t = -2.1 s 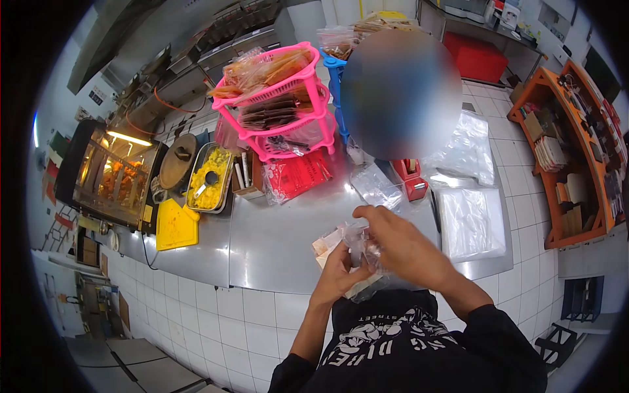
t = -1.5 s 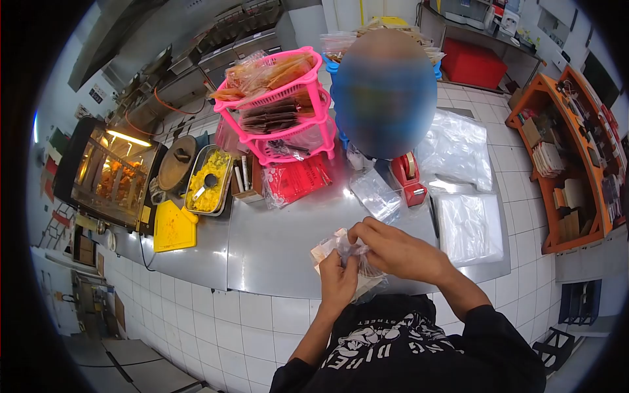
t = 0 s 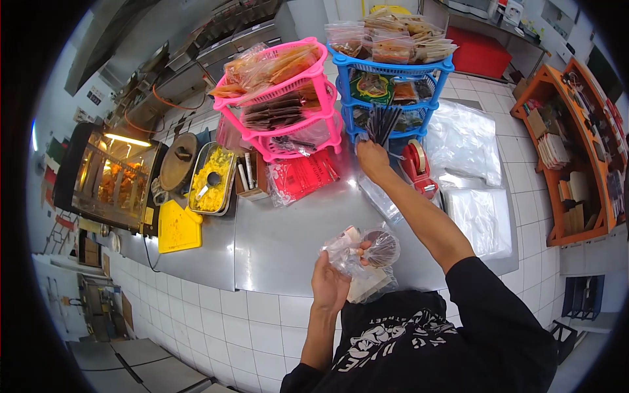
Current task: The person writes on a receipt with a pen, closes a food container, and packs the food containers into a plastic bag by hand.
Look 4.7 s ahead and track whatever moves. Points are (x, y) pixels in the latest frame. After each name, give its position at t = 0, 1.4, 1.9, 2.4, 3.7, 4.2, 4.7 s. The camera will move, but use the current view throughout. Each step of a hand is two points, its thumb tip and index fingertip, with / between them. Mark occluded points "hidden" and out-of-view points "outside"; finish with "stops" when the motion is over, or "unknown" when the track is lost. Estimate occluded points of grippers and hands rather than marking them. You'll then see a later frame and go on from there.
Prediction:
clear plastic bag with food containers: (364, 263) (373, 264) (374, 257) (376, 257) (388, 263) (389, 262) (378, 262)
thin white cable tie: hidden (389, 250) (398, 249) (391, 248) (399, 240) (400, 239) (393, 240)
left hand: (327, 251)/(352, 240) (377, 255)/(386, 251) (399, 255)/(390, 261) (385, 254)/(383, 255) (384, 246)/(388, 230) (380, 244)/(383, 236) (360, 267)/(359, 250)
right hand: (362, 151)/(364, 152) (400, 250)/(394, 247) (403, 245)/(398, 244) (398, 252)/(394, 249) (403, 242)/(397, 239) (406, 240)/(403, 239) (401, 239)/(395, 243)

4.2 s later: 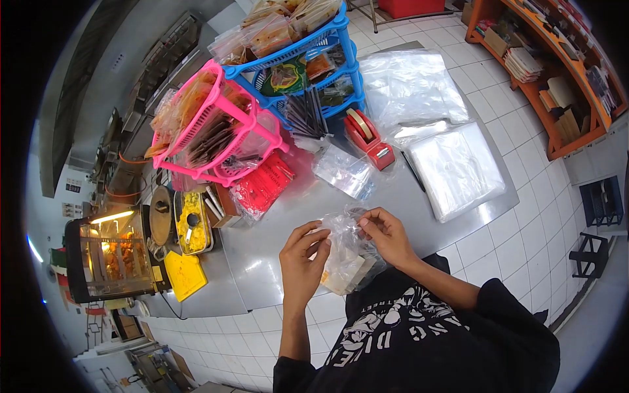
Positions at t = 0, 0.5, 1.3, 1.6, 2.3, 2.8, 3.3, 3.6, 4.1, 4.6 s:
clear plastic bag with food containers: (347, 253) (339, 255) (345, 255) (344, 259) (338, 256) (341, 255) (342, 253) (342, 255) (339, 254) (319, 261)
thin white cable tie: (356, 223) (350, 227) (353, 231) (357, 231) (337, 237) (341, 236) (342, 236) (343, 238) (344, 232) (348, 225)
left hand: (327, 240)/(328, 230) (321, 266)/(313, 250) (343, 249)/(344, 242) (353, 236)/(354, 229) (332, 241)/(329, 236) (337, 241)/(335, 237) (339, 241)/(337, 236) (339, 242)/(338, 237) (346, 240)/(342, 231) (346, 242)/(340, 237)
right hand: (362, 222)/(360, 222) (357, 223)/(355, 228) (358, 232)/(359, 226) (354, 233)/(355, 231) (345, 241)/(341, 232) (347, 236)/(351, 223) (347, 236)/(350, 224) (346, 238)/(347, 227) (347, 233)/(344, 234) (355, 215)/(352, 216)

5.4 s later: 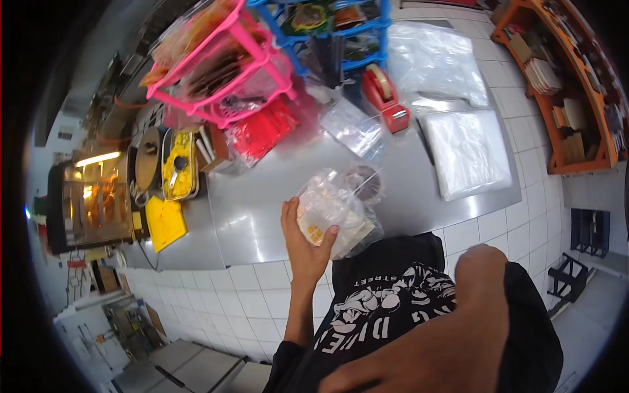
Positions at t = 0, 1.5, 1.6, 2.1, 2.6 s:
clear plastic bag with food containers: (339, 209) (433, 225) (475, 231) (562, 203) (590, 144)
thin white cable tie: (365, 183) (460, 215) (494, 225) (569, 207) (596, 157)
left hand: (336, 227)/(296, 199) (421, 241)/(412, 221) (456, 238)/(456, 214) (553, 201)/(552, 184) (587, 139)/(588, 134)
right hand: outside (472, 210)/(469, 188) (507, 217)/(506, 194) (575, 212)/(575, 201) (599, 165)/(597, 161)

